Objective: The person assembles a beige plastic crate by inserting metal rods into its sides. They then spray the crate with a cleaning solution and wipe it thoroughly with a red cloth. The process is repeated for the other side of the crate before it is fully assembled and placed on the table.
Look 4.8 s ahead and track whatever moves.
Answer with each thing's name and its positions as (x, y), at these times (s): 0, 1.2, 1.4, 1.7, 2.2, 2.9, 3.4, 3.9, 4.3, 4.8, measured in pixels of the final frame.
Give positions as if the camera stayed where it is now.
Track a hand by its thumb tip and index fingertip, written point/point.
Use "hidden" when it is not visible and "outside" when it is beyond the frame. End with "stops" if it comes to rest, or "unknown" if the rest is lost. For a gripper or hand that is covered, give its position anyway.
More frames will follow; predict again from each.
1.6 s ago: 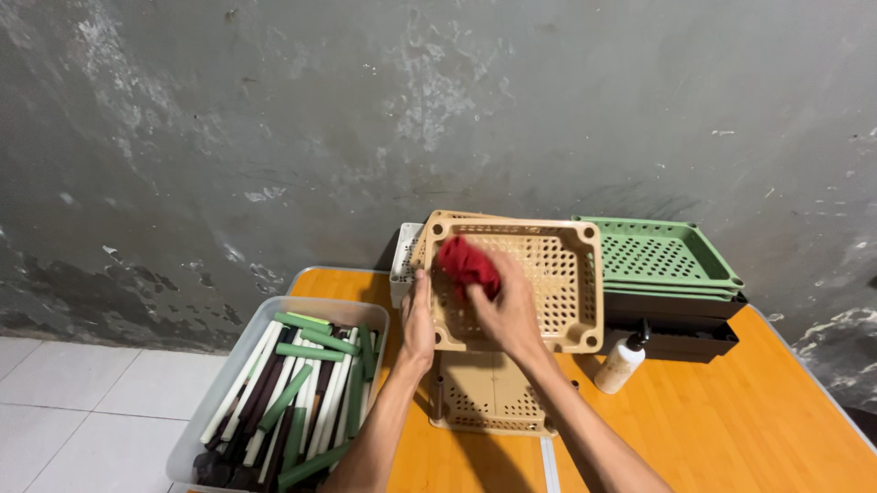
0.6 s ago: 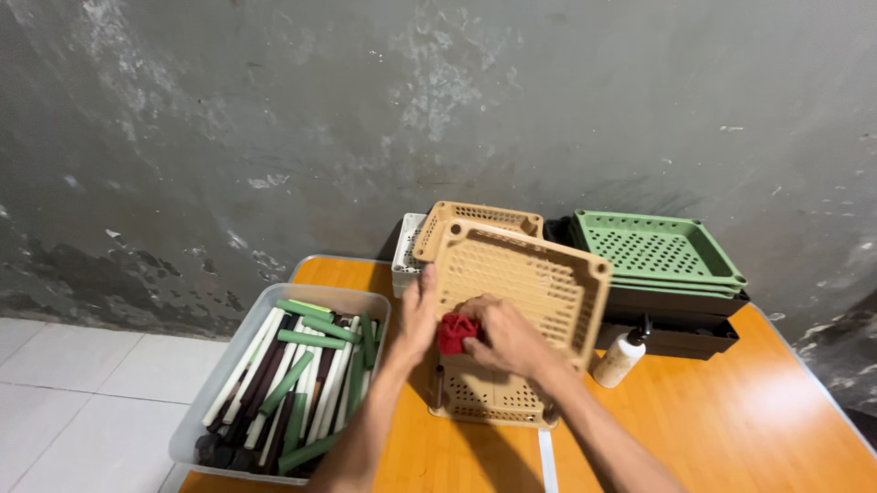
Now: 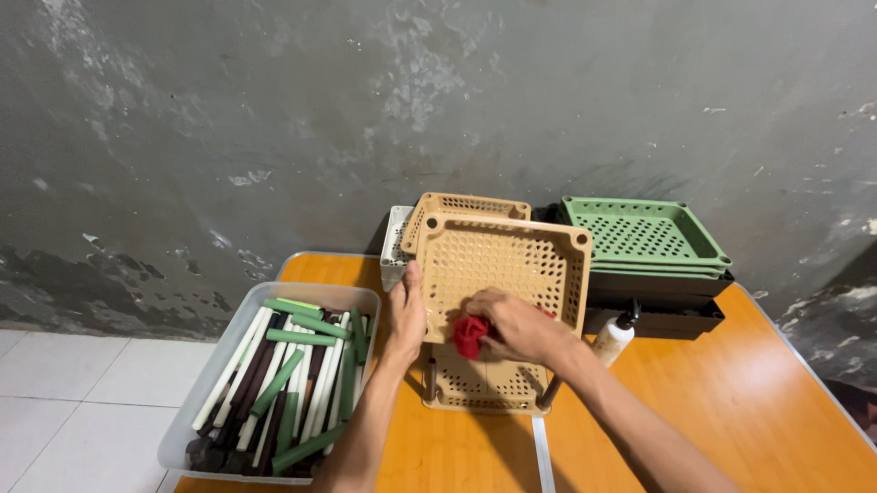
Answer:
beige perforated plastic tray: (502, 281) (494, 285) (484, 287) (504, 278) (508, 296) (486, 288) (487, 284) (507, 292) (510, 288) (515, 299)
red cloth: (470, 336) (460, 325) (488, 339) (445, 327) (475, 277) (537, 272) (493, 291) (453, 301) (457, 316) (449, 249)
left hand: (411, 267)/(423, 264) (399, 275)/(424, 275) (396, 278)/(421, 277) (407, 276)/(434, 287) (422, 276)/(439, 294) (402, 280)/(427, 294) (405, 281)/(429, 298) (418, 281)/(442, 282) (413, 277)/(424, 278) (424, 283)/(438, 296)
right hand: (479, 338)/(463, 320) (476, 338)/(460, 310) (490, 342)/(474, 320) (463, 342)/(446, 307) (491, 293)/(479, 257) (541, 289)/(549, 254) (495, 314)/(498, 286) (450, 332)/(445, 300) (471, 345)/(455, 323) (470, 265)/(437, 236)

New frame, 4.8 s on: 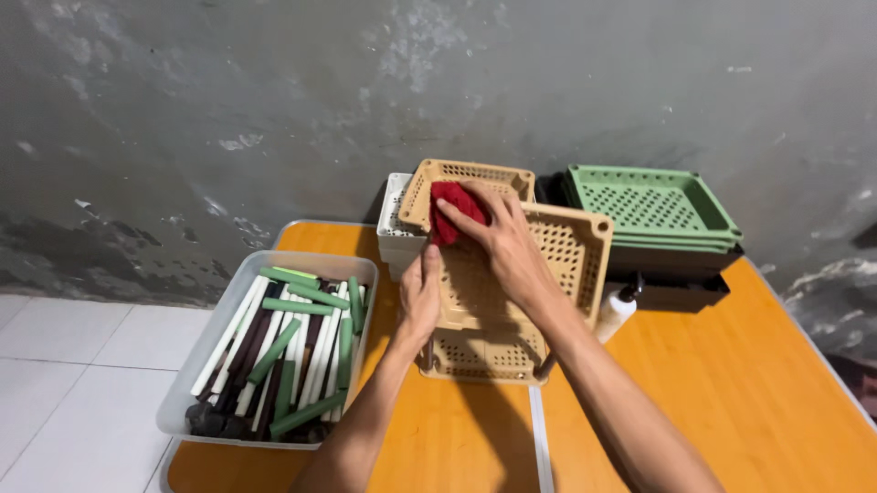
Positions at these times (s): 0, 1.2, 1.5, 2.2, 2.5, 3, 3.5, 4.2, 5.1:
beige perforated plastic tray: (521, 268) (475, 225) (494, 232) (506, 239) (506, 237) (507, 228) (511, 247) (479, 234) (518, 260)
red cloth: (455, 212) (546, 264) (470, 288) (445, 306) (448, 313) (428, 254) (503, 216) (518, 265) (448, 254)
left hand: (427, 248)/(440, 262) (385, 226)/(411, 223) (404, 224)/(428, 231) (409, 225)/(435, 218) (405, 231)/(442, 226) (396, 235)/(435, 229) (415, 228)/(444, 242) (386, 226)/(414, 237) (418, 232)/(442, 260)
right hand: (477, 231)/(444, 198) (544, 277)/(553, 243) (470, 300)/(474, 268) (460, 339)/(441, 290) (454, 332)/(442, 298) (451, 281)/(434, 232) (499, 233)/(505, 192) (523, 284)/(530, 246) (467, 288)/(450, 242)

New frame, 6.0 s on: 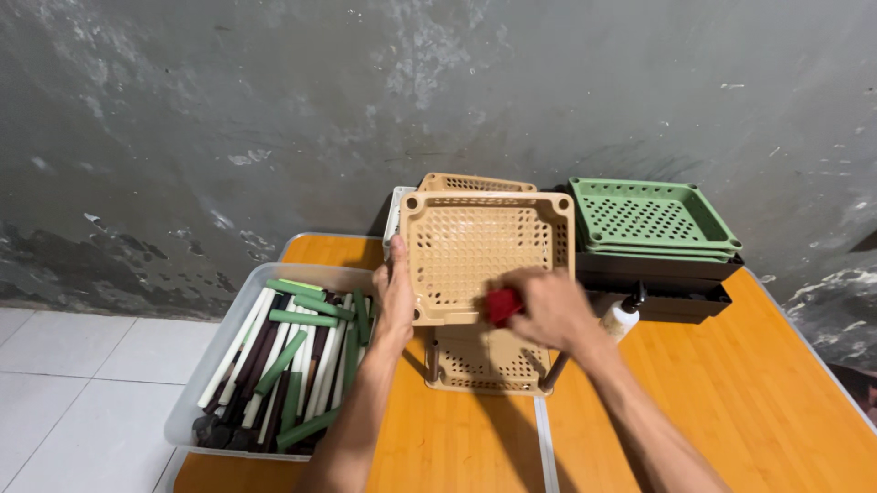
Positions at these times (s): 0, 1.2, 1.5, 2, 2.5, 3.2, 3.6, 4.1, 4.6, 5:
beige perforated plastic tray: (488, 257) (485, 256) (472, 258) (469, 237) (479, 242) (493, 258) (484, 261) (497, 244) (505, 251) (497, 251)
red cloth: (503, 305) (519, 245) (583, 223) (684, 272) (637, 340) (646, 352) stops
left hand: (396, 242)/(425, 254) (396, 244)/(423, 251) (388, 246)/(414, 265) (394, 231)/(411, 228) (412, 232)/(423, 228) (407, 238)/(425, 250) (390, 241)/(413, 250) (411, 248)/(409, 237) (405, 246)/(412, 243) (409, 249)/(415, 242)
right hand: (508, 304)/(506, 290) (534, 272)/(527, 232) (597, 245)/(595, 211) (688, 293)/(697, 268) (632, 355)/(644, 336) (614, 247)/(618, 239) (562, 257)/(561, 248) (583, 248)/(579, 236) (596, 254)/(584, 253) (584, 263)/(577, 254)

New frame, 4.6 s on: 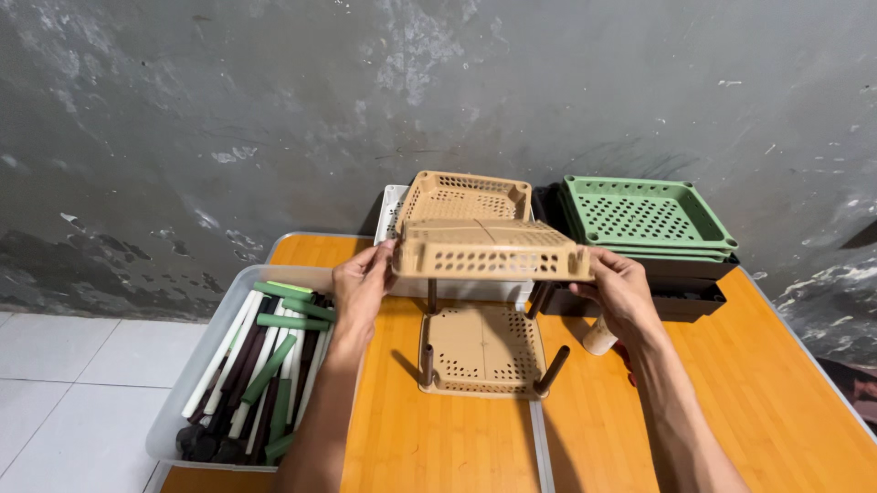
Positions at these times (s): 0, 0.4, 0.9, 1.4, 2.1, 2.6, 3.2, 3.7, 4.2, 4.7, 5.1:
beige perforated plastic tray: (491, 251) (482, 251) (469, 244) (466, 231) (470, 241) (478, 241) (473, 234) (469, 230) (452, 224) stops
white spray bottle with black nozzle: (600, 334) (600, 334) (600, 334) (607, 313) (645, 279) (575, 303) (542, 316) (542, 354) (582, 360) (626, 314) (640, 320)
left hand: (386, 247)/(394, 243) (392, 250)/(398, 241) (378, 236)/(399, 234) (388, 222)/(404, 214) (382, 230)/(402, 224) (380, 226)/(399, 219) (376, 222)/(396, 218) (371, 219)/(391, 216) (354, 218)/(375, 212) stops
right hand: (584, 254)/(572, 252) (572, 263)/(565, 253) (618, 254)/(644, 235) (584, 308)/(608, 301) (645, 255)/(683, 217) (554, 261)/(557, 220) (512, 282)/(508, 247) (506, 324)/(498, 276) (553, 323)/(547, 306) (613, 275)/(609, 262) (628, 285)/(626, 265)

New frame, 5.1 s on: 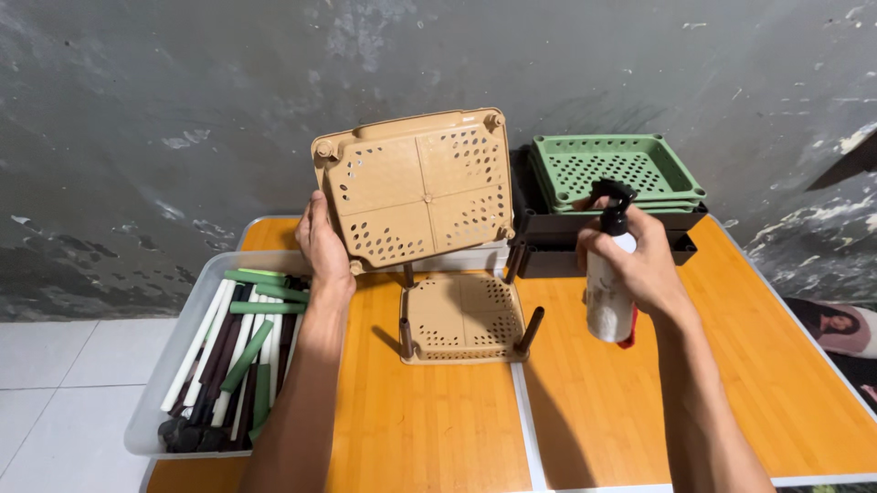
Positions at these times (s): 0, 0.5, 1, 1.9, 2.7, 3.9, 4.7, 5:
beige perforated plastic tray: (417, 190) (414, 186) (417, 182) (426, 195) (419, 196) (434, 203) (438, 251) (439, 244)
red cloth: (629, 329) (629, 329) (629, 329) (629, 329) (601, 289) (550, 113) (386, 211) (402, 217)
white spray bottle with black nozzle: (610, 271) (608, 236) (577, 269) (572, 291) stops
left hand: (315, 195)/(336, 187) (315, 192)/(339, 182) (328, 183)/(353, 177) (326, 200)/(347, 194) (335, 199)/(357, 196) (325, 204)/(347, 201) (362, 233)/(377, 231) (344, 231)/(366, 234)
right hand: (595, 237)/(592, 217) (599, 207)/(607, 186) (574, 255)/(587, 236) (617, 274)/(639, 226) (591, 308)/(607, 280) (567, 133)/(589, 87) (448, 226)/(419, 178) (448, 233)/(431, 187)

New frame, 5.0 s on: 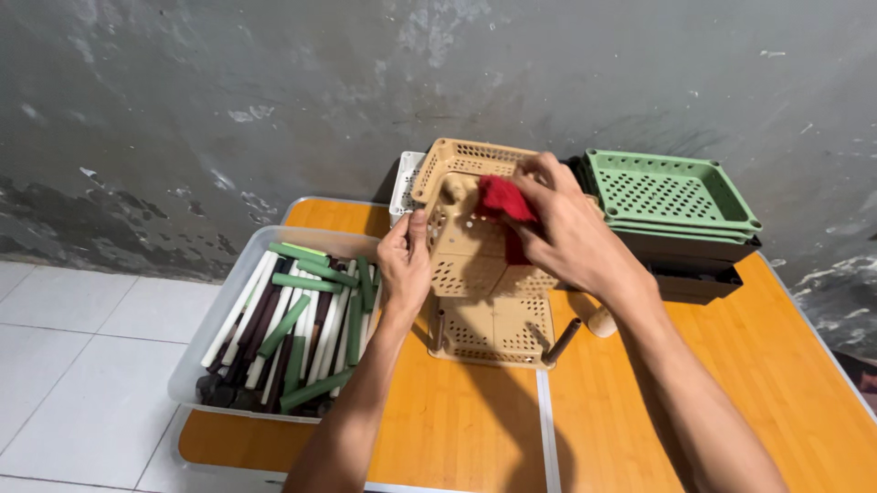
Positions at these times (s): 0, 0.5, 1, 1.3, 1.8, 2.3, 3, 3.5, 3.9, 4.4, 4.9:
beige perforated plastic tray: (504, 240) (516, 247) (499, 231) (521, 224) (507, 220) (503, 244) (543, 222) (532, 202) (521, 217) (502, 220) (505, 215)
red cloth: (507, 207) (529, 206) (583, 183) (514, 179) (490, 205) (545, 214) (500, 205) (486, 223) (500, 192) (595, 184) (557, 163)
left hand: (418, 216)/(435, 222) (428, 213)/(451, 219) (401, 208)/(428, 214) (436, 201)/(458, 198) (420, 206)/(450, 207) (447, 200)/(504, 216) (448, 196)/(476, 197) (426, 176)/(451, 179) (424, 194)/(443, 191) (401, 198)/(427, 198) (402, 194)/(432, 194)
right hand: (526, 229)/(514, 184) (547, 232)/(538, 183) (589, 204)/(593, 153) (531, 212)/(515, 150) (484, 259)/(480, 201) (530, 250)/(518, 226) (515, 232)/(492, 203) (492, 270)/(473, 233) (520, 250)/(491, 198) (614, 231)/(598, 171) (555, 202)/(546, 154)

